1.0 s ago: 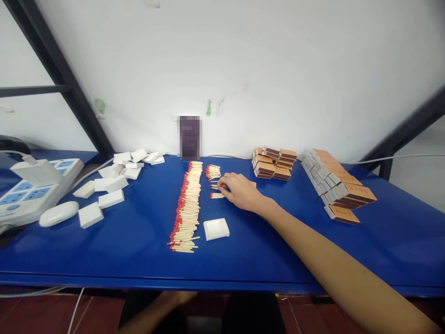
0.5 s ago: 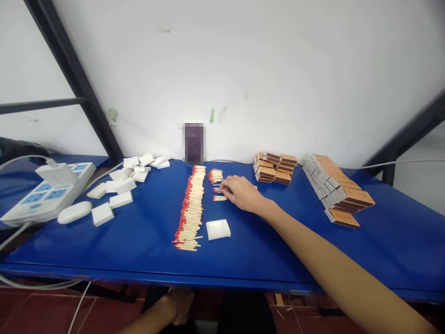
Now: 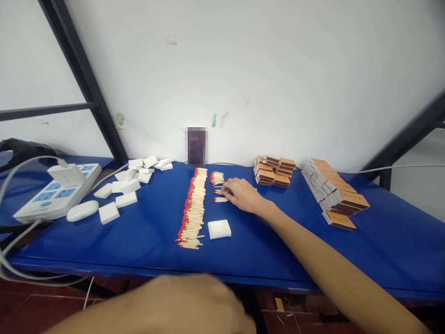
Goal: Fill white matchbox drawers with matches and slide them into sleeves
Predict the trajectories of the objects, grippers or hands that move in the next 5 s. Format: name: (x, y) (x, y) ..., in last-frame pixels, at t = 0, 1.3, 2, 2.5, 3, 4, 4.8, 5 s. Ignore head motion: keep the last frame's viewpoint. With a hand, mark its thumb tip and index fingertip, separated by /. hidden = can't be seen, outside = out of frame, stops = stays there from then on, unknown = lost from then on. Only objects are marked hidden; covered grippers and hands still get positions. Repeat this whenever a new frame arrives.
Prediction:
right hand: (225, 192)/(225, 196) (221, 195)/(220, 197) (223, 199)/(221, 203) (224, 200)/(221, 203) (224, 201)/(223, 205) (223, 195)/(225, 200) (222, 193)/(220, 195) (222, 193)/(221, 196)

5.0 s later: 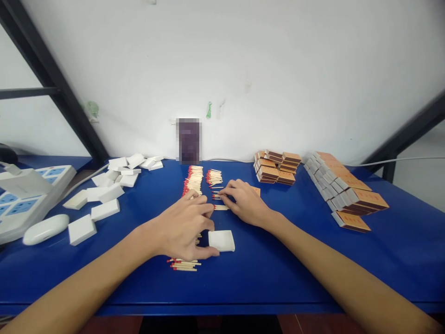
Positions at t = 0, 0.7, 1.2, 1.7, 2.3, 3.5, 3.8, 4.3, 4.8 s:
small bunch of red-tipped matches: (221, 208) (219, 207) (221, 208) (221, 210) (221, 209) (227, 206) (227, 206) (229, 205) (225, 227)
left hand: (218, 256)/(207, 237) (218, 253)/(207, 235) (218, 253)/(207, 235) (217, 250)/(208, 233) (219, 245)/(209, 230) stops
right hand: (221, 196)/(219, 198) (220, 202)/(220, 204) (221, 211)/(219, 209) (221, 211)/(220, 212) (221, 209)/(222, 212) (225, 208)/(226, 210) (227, 207)/(228, 209) (228, 206)/(230, 207) (230, 232)/(230, 233)

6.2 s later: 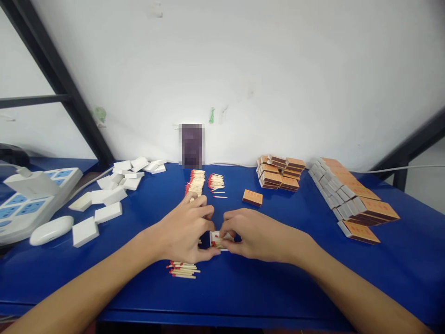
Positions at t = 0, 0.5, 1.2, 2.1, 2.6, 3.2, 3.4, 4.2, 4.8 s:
small bunch of red-tipped matches: hidden hidden (219, 194) (217, 191) (219, 193) (221, 203) stops
right hand: (226, 244)/(230, 248) (225, 247)/(228, 246) (224, 211)/(220, 212) (221, 193)/(214, 190) (220, 193)/(217, 194) (223, 203)/(222, 203) (224, 203)/(222, 203) (225, 204)/(223, 205) (225, 206)/(224, 207)

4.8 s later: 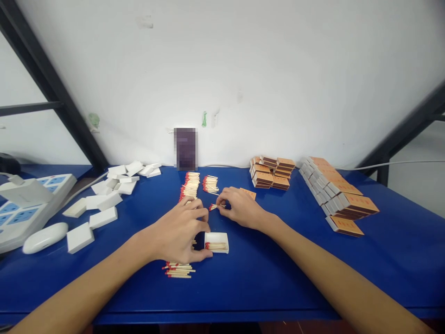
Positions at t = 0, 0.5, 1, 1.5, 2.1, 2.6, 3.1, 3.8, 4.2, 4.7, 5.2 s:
right hand: (220, 207)/(218, 207) (221, 212)/(219, 212) (219, 206)/(217, 209) (218, 205)/(215, 206) (220, 213)/(218, 212) (216, 195)/(214, 196) (217, 198)/(216, 201) (215, 190)/(213, 194) (215, 192)/(215, 196) (215, 191)/(211, 194) (215, 191)/(211, 194)

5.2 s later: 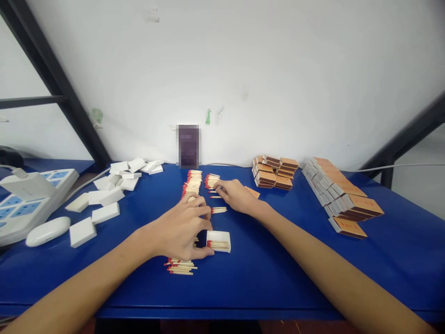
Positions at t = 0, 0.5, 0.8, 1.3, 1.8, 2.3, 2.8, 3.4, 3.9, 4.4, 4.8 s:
right hand: (217, 189)/(213, 192) (216, 190)/(216, 194) (218, 192)/(217, 196) (218, 195)/(218, 198) stops

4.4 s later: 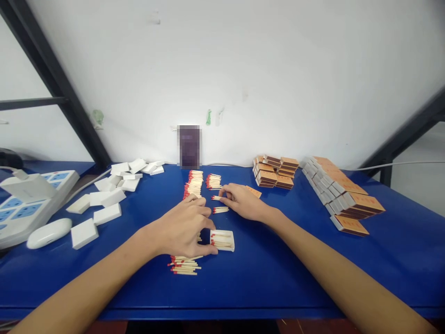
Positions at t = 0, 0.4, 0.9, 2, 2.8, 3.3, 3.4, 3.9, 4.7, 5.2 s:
small bunch of red-tipped matches: (220, 210) (220, 210) (220, 210) (220, 210) (220, 209) (220, 209) (221, 209) (222, 211) (218, 234) (222, 235)
right hand: (221, 199)/(221, 200) (222, 196)/(221, 199) (222, 198)/(222, 201) (221, 201)/(223, 204) (223, 209)/(224, 206) (222, 212)/(224, 211) (221, 213)/(224, 211) (224, 212)/(227, 215) (226, 239)/(229, 241) (219, 211)/(237, 221)

